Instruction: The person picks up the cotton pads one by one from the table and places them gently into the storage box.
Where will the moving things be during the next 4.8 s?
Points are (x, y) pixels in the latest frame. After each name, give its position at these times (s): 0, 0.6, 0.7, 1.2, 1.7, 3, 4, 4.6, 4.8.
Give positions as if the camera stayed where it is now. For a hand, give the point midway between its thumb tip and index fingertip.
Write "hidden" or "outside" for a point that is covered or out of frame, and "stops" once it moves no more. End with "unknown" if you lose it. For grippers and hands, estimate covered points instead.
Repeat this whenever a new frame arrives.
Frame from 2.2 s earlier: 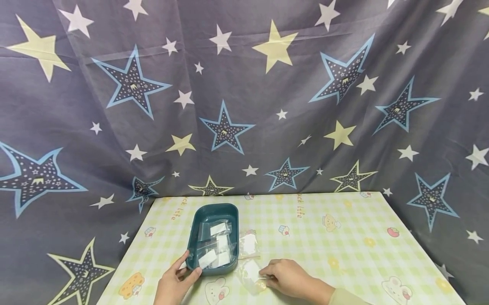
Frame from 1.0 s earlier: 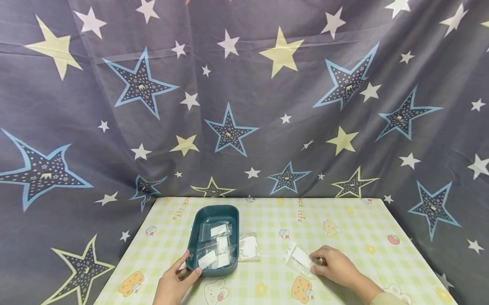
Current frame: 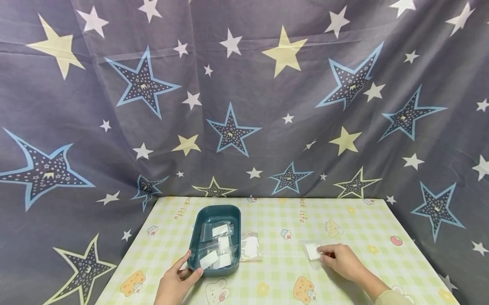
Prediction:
white cotton pad in clear bag: (313, 252) (318, 239) (319, 237) (320, 224) (311, 220) (282, 210) (233, 221) (222, 229) (223, 228)
right hand: (311, 252) (316, 241) (317, 239) (317, 229) (308, 224) (278, 215) (231, 226) (219, 233) (220, 232)

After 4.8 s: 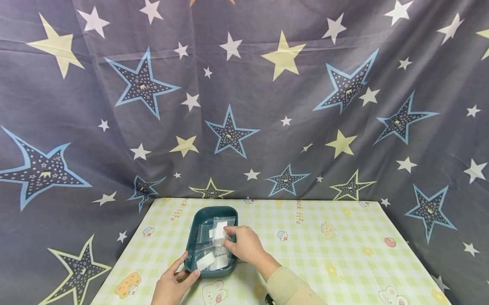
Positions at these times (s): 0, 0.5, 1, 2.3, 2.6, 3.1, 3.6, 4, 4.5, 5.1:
right hand: (217, 233) (218, 232) (216, 233) (244, 225) (249, 227) (247, 232) (243, 233) (240, 235) (240, 241) (243, 244)

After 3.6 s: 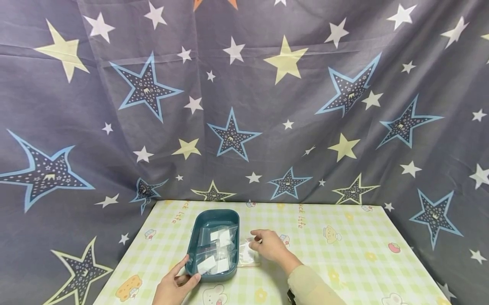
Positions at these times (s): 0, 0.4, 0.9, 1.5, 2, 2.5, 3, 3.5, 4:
white cotton pad in clear red-striped bag: (248, 252) (248, 252) (248, 252) (246, 254) (248, 254) (251, 253) (256, 248) (262, 244) (265, 237)
right hand: (244, 236) (242, 239) (242, 244) (245, 247) (247, 248) (250, 247) (256, 242) (261, 239) (263, 233)

